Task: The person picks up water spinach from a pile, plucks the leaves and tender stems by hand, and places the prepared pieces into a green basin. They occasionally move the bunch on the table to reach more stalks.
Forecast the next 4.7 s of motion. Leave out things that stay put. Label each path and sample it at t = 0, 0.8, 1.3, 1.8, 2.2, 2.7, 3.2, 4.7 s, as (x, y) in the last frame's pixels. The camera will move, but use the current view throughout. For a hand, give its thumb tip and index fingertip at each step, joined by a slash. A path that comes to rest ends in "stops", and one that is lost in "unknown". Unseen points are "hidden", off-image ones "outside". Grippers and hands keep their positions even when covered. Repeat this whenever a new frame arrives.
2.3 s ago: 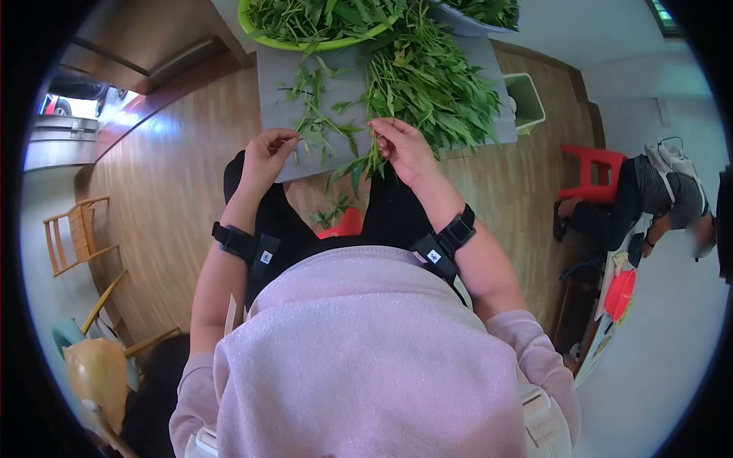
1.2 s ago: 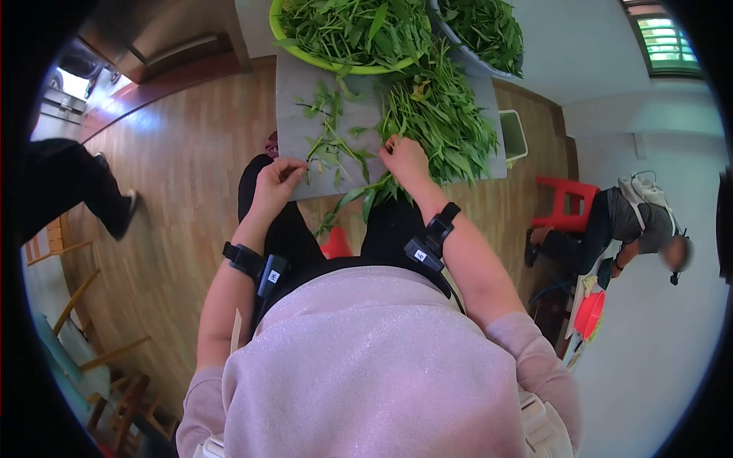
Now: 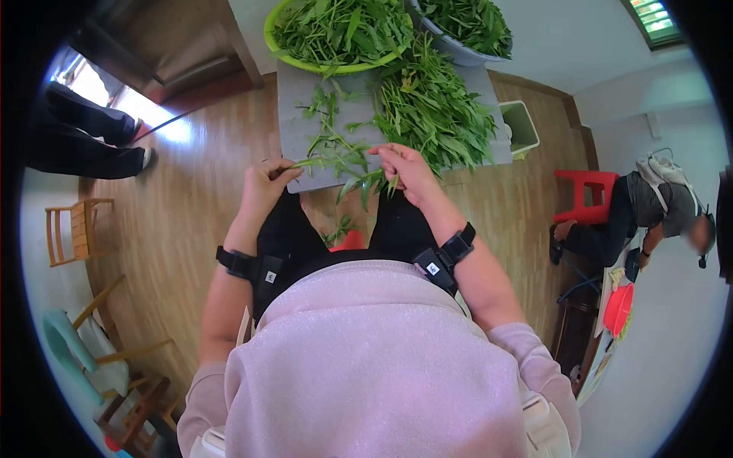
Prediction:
water spinach stalk: (341, 164) (330, 163) (351, 161) (365, 160) (341, 168) (329, 186) (313, 166) (306, 144)
left hand: (294, 172)/(293, 169) (293, 174)/(295, 170) (316, 176)/(319, 178) (325, 181)/(327, 189) (321, 180)/(325, 189) (325, 192)/(328, 201) (298, 181)/(305, 188) (306, 157)/(299, 147)
right hand: (381, 151)/(372, 153) (345, 169)/(339, 158) (359, 166)/(353, 165) (418, 129)/(410, 131) (364, 141)/(362, 149) (339, 187)/(337, 182) (413, 131)/(403, 134) (342, 97)/(336, 83)

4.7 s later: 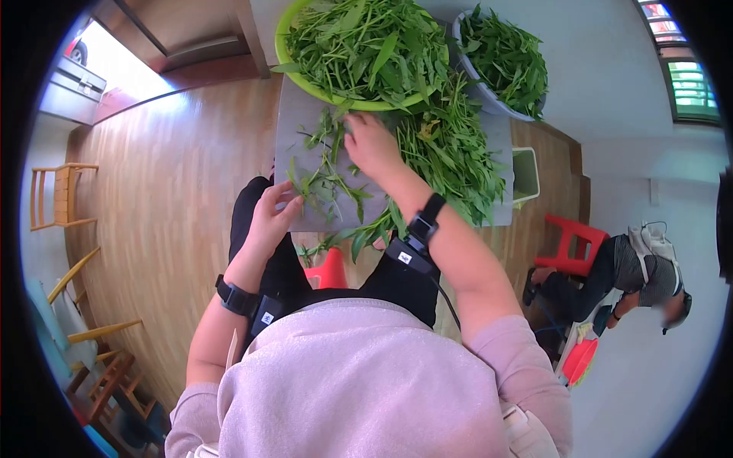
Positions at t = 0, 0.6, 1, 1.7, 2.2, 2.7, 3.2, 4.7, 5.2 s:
bunch of plucked water spinach sprigs: (329, 163) (330, 185) (332, 183) (322, 179) (316, 174) (318, 169) (327, 179) hidden hidden
left hand: (301, 201)/(294, 184) (310, 205)/(306, 186) (313, 211)/(303, 162) (303, 209)/(301, 162) (282, 213)/(291, 176) (277, 207)/(279, 181) (244, 192)/(249, 173) (243, 194)/(253, 172) (251, 195)/(261, 176)
right hand: (351, 136)/(348, 117) (349, 183)/(334, 159) (346, 205)/(357, 166) (312, 205)/(341, 172) (317, 197)/(331, 172) (321, 189)/(325, 172) (325, 187)/(329, 171) (426, 22)/(433, 9) (406, 214)/(405, 210)

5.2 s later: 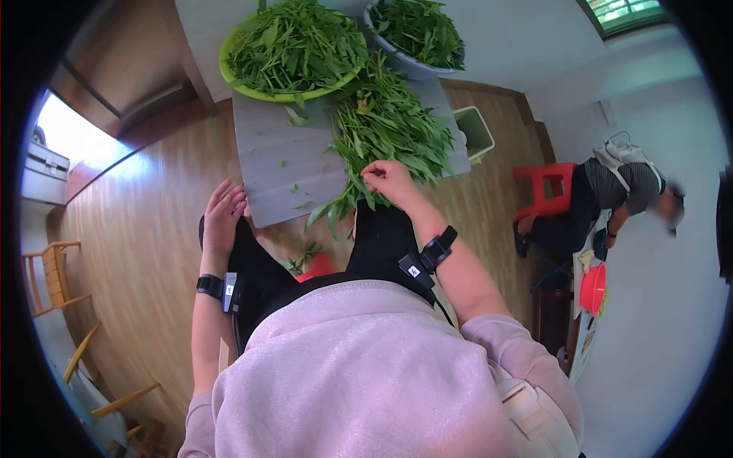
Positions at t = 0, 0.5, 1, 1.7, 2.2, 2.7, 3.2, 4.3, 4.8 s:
water spinach stalk: hidden hidden hidden hidden (325, 186) (309, 221) (301, 219) (298, 225) (308, 220)
left hand: (225, 196)/(230, 181) (227, 213)/(230, 197) (237, 212)/(242, 197) (238, 211)/(242, 197) (279, 188)/(283, 176) (294, 233)/(291, 226) (275, 232)/(275, 228) stops
right hand: (365, 177)/(364, 176) (405, 155)/(408, 149) (395, 146)/(398, 146) (383, 166)/(391, 157) (344, 187)/(344, 179) (314, 221)/(311, 216) (311, 213)/(303, 209) (308, 226)/(308, 220) (321, 191)/(317, 195)

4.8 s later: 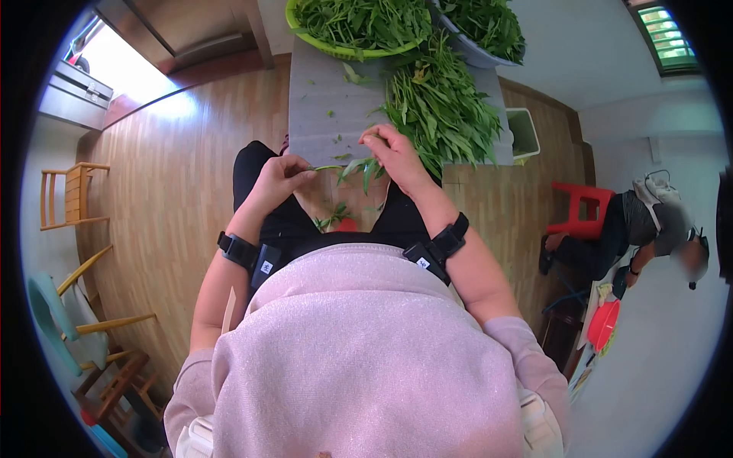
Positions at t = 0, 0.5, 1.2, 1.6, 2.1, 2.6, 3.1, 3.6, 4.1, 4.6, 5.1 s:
water spinach stalk: (346, 167) (333, 170) (484, 76) hidden hidden hidden hidden hidden hidden hidden hidden
water spinach stalk: hidden hidden hidden hidden hidden hidden hidden hidden (352, 128) (349, 163) (351, 157)
left hand: (312, 174)/(310, 175) (323, 176)/(321, 175) (306, 164)/(303, 168) (313, 158)/(310, 161) (289, 13)/(282, 8) (311, 37)/(308, 24) (282, 138)/(287, 133) (280, 147)/(285, 143) (300, 139)/(302, 125) (311, 160)/(313, 152) (315, 176)/(316, 170)
right hand: (364, 140)/(360, 144) (334, 174)/(336, 179) (492, 56)/(482, 61) outside/(525, 0) (462, 115)/(454, 112) (403, 138)/(401, 137) (390, 142)/(398, 141) (392, 118)/(396, 112) (368, 137)/(365, 134) (361, 159)/(357, 154) (366, 145)/(363, 137)

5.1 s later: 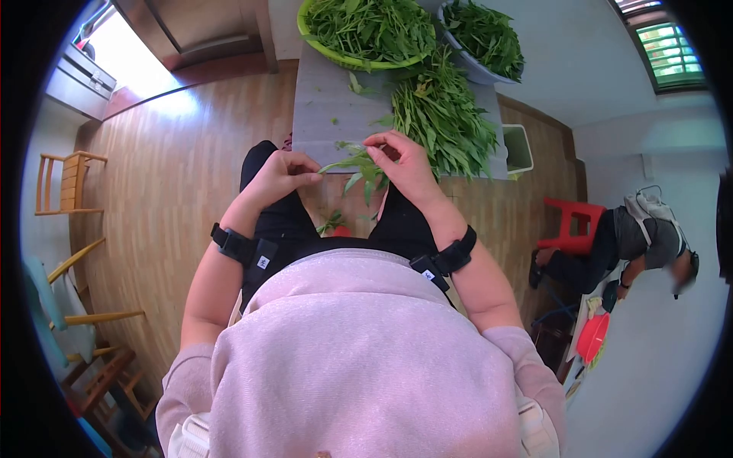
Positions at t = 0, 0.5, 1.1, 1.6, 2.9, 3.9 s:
water spinach stalk: (355, 164) (349, 172) (348, 174) (345, 173) (351, 158) (379, 169)
right hand: (370, 153)/(368, 145) (360, 164)/(355, 160) (361, 177)/(355, 171) (362, 176)/(359, 170) (351, 163)/(349, 163) (382, 150)/(375, 156)

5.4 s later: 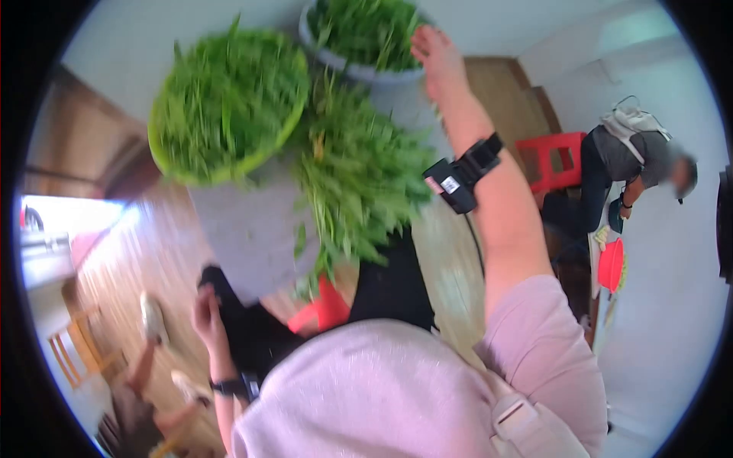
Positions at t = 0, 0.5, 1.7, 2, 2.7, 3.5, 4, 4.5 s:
water spinach stalk: hidden hidden (309, 282) (291, 297) (233, 288) (271, 314) (275, 325) (273, 323)
left hand: (211, 299)/(211, 291) (215, 302)/(211, 292) (252, 299)/(247, 282) (251, 311)/(250, 303) (216, 323)/(215, 314) (252, 335)/(253, 328) (251, 334)/(252, 329) (259, 333)/(258, 330)
right hand: (425, 29)/(420, 27) (322, 192)/(324, 189) (303, 281)/(298, 272) (299, 299)/(296, 283) (221, 222)/(229, 203) (274, 312)/(272, 308) (269, 313)/(266, 306) (279, 330)/(277, 321)

